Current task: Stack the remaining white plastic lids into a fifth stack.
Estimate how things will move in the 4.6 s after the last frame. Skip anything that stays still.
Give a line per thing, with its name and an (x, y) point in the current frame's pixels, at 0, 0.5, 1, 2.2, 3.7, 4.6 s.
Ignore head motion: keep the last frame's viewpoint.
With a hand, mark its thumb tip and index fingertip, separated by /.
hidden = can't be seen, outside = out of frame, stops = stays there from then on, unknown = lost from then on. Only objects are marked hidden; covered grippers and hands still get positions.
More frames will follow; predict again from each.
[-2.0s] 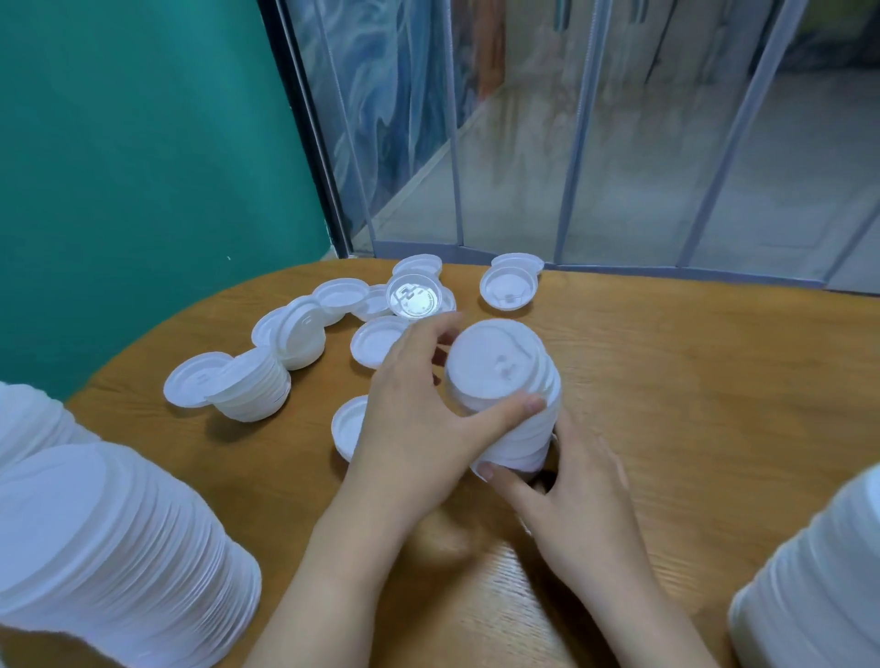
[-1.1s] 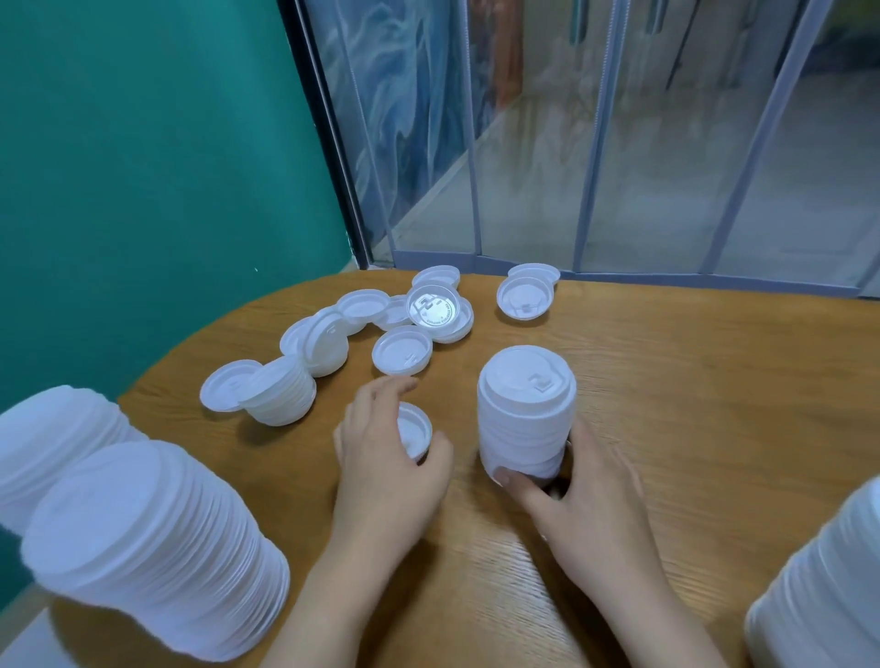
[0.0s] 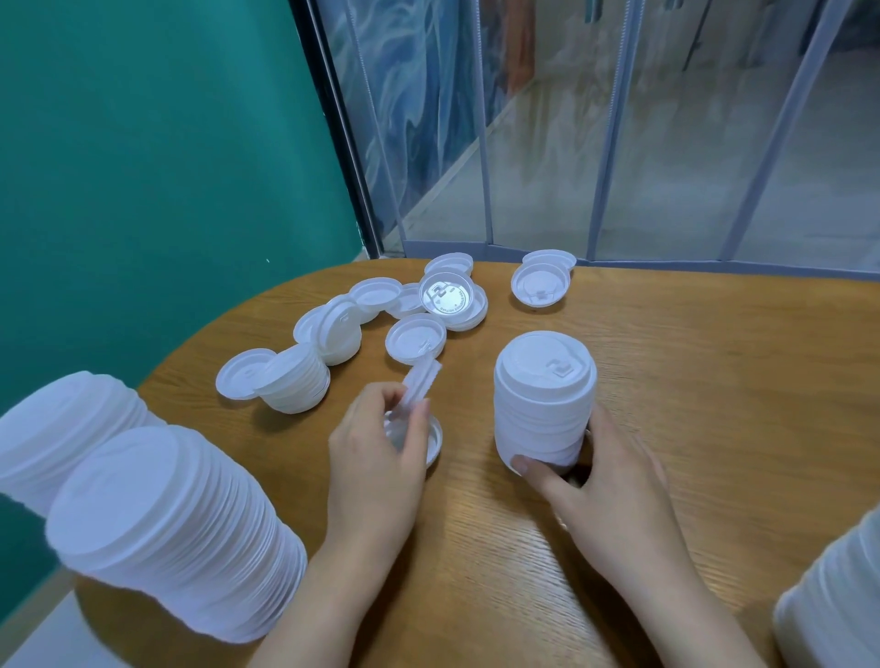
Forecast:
white plastic lid: (418, 386) (433, 423) (416, 359) (546, 358) (549, 356) hidden
white plastic lid: (424, 439) (424, 439) (424, 439) (424, 439) (446, 446) (543, 339)
left hand: (421, 403)/(417, 404) (434, 406)/(425, 381) (450, 367)/(394, 349) (572, 383)/(522, 330) (478, 467)/(439, 413) (562, 376)/(516, 306)

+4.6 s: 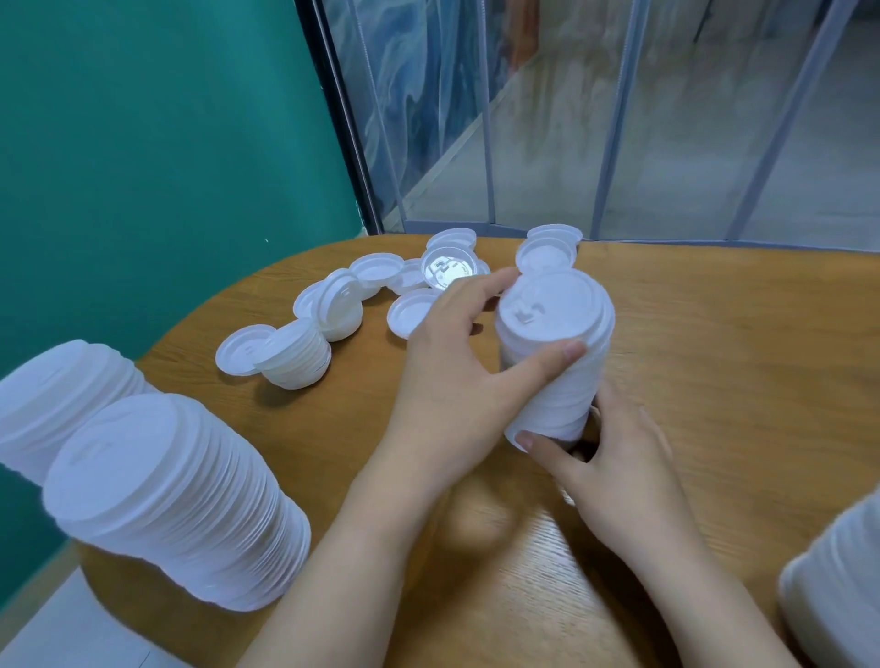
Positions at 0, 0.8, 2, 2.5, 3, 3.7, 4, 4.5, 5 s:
white plastic lid: (411, 313) (418, 303) (443, 377) (423, 385) (421, 369) (554, 309) stops
white plastic lid: hidden hidden (398, 387) (398, 387) (398, 387) (398, 387) (398, 387) (398, 387) (426, 383)
left hand: (570, 345)/(523, 274) (441, 313)/(447, 302) (449, 393)/(435, 394) (439, 391)/(401, 351) (457, 390)/(412, 350) (599, 323)/(547, 305) (593, 331)/(537, 314) (595, 336)/(534, 313) (449, 401)/(431, 372)
right hand: (520, 428)/(555, 386) (520, 427)/(559, 392) (518, 432)/(557, 394) (517, 440)/(553, 404) (518, 439)/(555, 404) (518, 429)/(556, 393) (523, 429)/(553, 382) (522, 430)/(557, 388) (520, 431)/(559, 398)

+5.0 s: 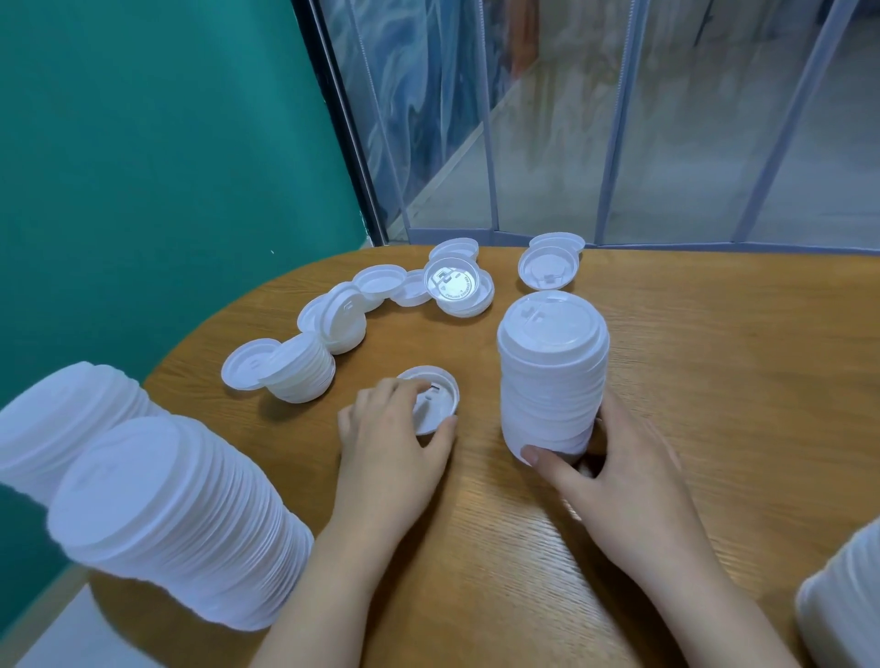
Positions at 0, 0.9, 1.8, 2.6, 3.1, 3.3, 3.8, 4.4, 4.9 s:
white plastic lid: (429, 397) (430, 413) (530, 292) (553, 321) stops
left hand: (454, 414)/(435, 385) (433, 399)/(408, 381) (561, 330)/(509, 267) (580, 358)/(539, 298) (588, 359)/(538, 309) (590, 355)/(540, 304) (589, 371)/(536, 300) (594, 370)/(542, 299) (466, 330)/(455, 300)

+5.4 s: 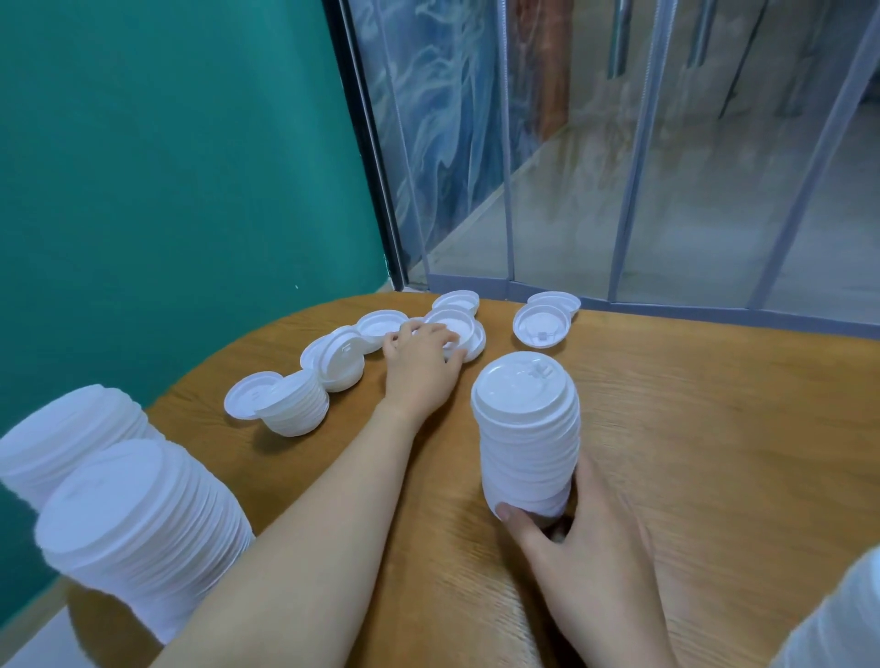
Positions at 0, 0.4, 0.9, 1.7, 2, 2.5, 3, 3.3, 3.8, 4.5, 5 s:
white plastic lid: (450, 325) (419, 365) (403, 443) (411, 456) (478, 355) (514, 376) stops
white plastic lid: (474, 340) (438, 357) (449, 345) (449, 345) (449, 345) (449, 345) (449, 345) (449, 345) (441, 344) (379, 429) (386, 427)
white plastic lid: hidden hidden hidden hidden hidden hidden hidden hidden hidden (364, 427) (368, 408)
left hand: (461, 344)/(456, 338) (411, 405)/(419, 411) (394, 440)/(393, 454) (449, 481)/(411, 423) (508, 383)/(466, 327) (541, 398)/(507, 340) (538, 408)/(499, 339) (450, 374)/(440, 349) (448, 360)/(445, 362) (378, 412)/(357, 400) (424, 447)/(380, 407)
right hand: (493, 510)/(538, 465) (499, 508)/(543, 468) (496, 516)/(537, 477) (492, 511)/(530, 481) (493, 511)/(533, 484) (496, 511)/(532, 471) (498, 508)/(534, 471) (496, 513)/(532, 475) (490, 512)/(528, 468) (491, 516)/(524, 483) (488, 512)/(519, 476)

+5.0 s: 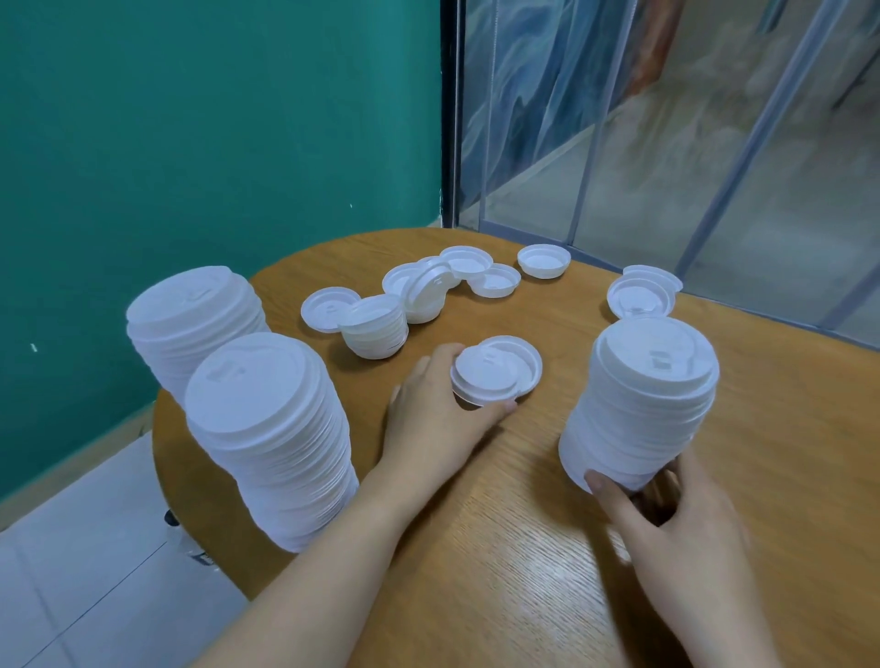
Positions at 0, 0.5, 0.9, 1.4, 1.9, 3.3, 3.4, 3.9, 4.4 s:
white plastic lid: (485, 373) (647, 314) (669, 335) (669, 336) (673, 346) (662, 345) stops
white plastic lid: (520, 361) (520, 361) (520, 361) (520, 361) (520, 361) (520, 361) (537, 366) (519, 359) (510, 404)
left hand: (517, 401)/(472, 351) (674, 384)/(611, 282) (689, 395)/(644, 300) (690, 394)/(639, 301) (687, 407)/(656, 315) (542, 389)/(526, 334) (538, 412)/(511, 354) (502, 386)/(501, 380) (474, 368)/(469, 399)
right hand: (585, 480)/(625, 454) (594, 477)/(629, 453) (600, 477)/(631, 446) (602, 478)/(633, 451) (599, 478)/(631, 456) (590, 473)/(634, 464) stops

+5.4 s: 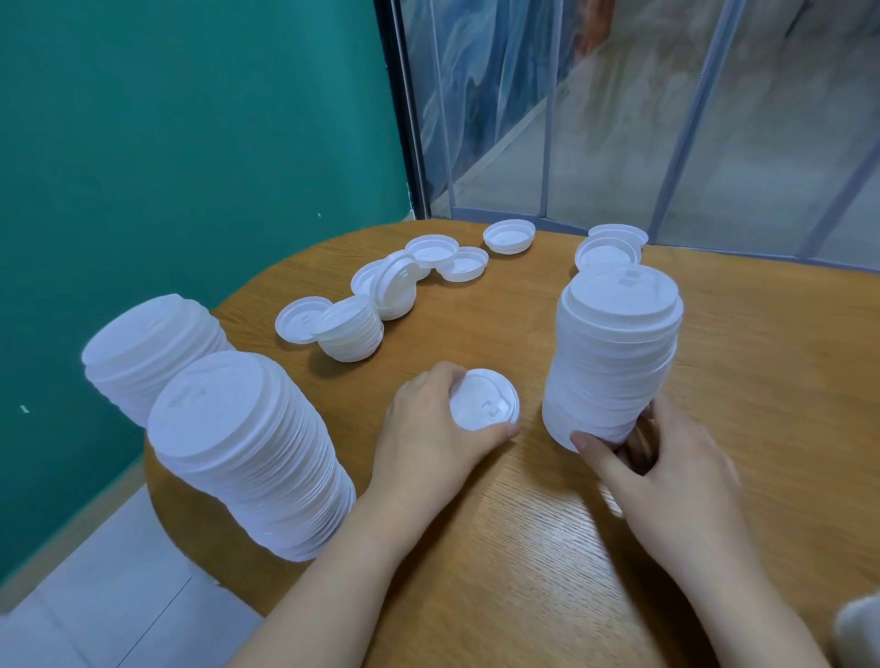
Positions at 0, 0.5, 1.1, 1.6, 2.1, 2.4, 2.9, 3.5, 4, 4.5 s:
white plastic lid: (484, 399) (474, 340) (619, 274) (616, 289) (612, 289) (612, 289) (612, 289) hidden hidden hidden
white plastic lid: hidden (490, 412) (490, 412) (490, 412) (490, 412) (482, 399) (483, 319) (613, 255) (613, 279) (602, 279)
left hand: (518, 425)/(470, 381) (512, 366)/(461, 313) (668, 302)/(634, 241) (638, 284)/(581, 229) (512, 417)/(472, 361) (509, 415)/(466, 372) (511, 344)/(462, 287) (644, 290)/(595, 232) (645, 314)/(610, 255) (563, 411)/(528, 341)
right hand: (574, 439)/(613, 420) (575, 438)/(612, 419) (576, 438)/(612, 404) (578, 437)/(611, 401) (573, 435)/(613, 414) (575, 435)/(615, 422) (575, 434)/(615, 415) (580, 433)/(617, 404) stops

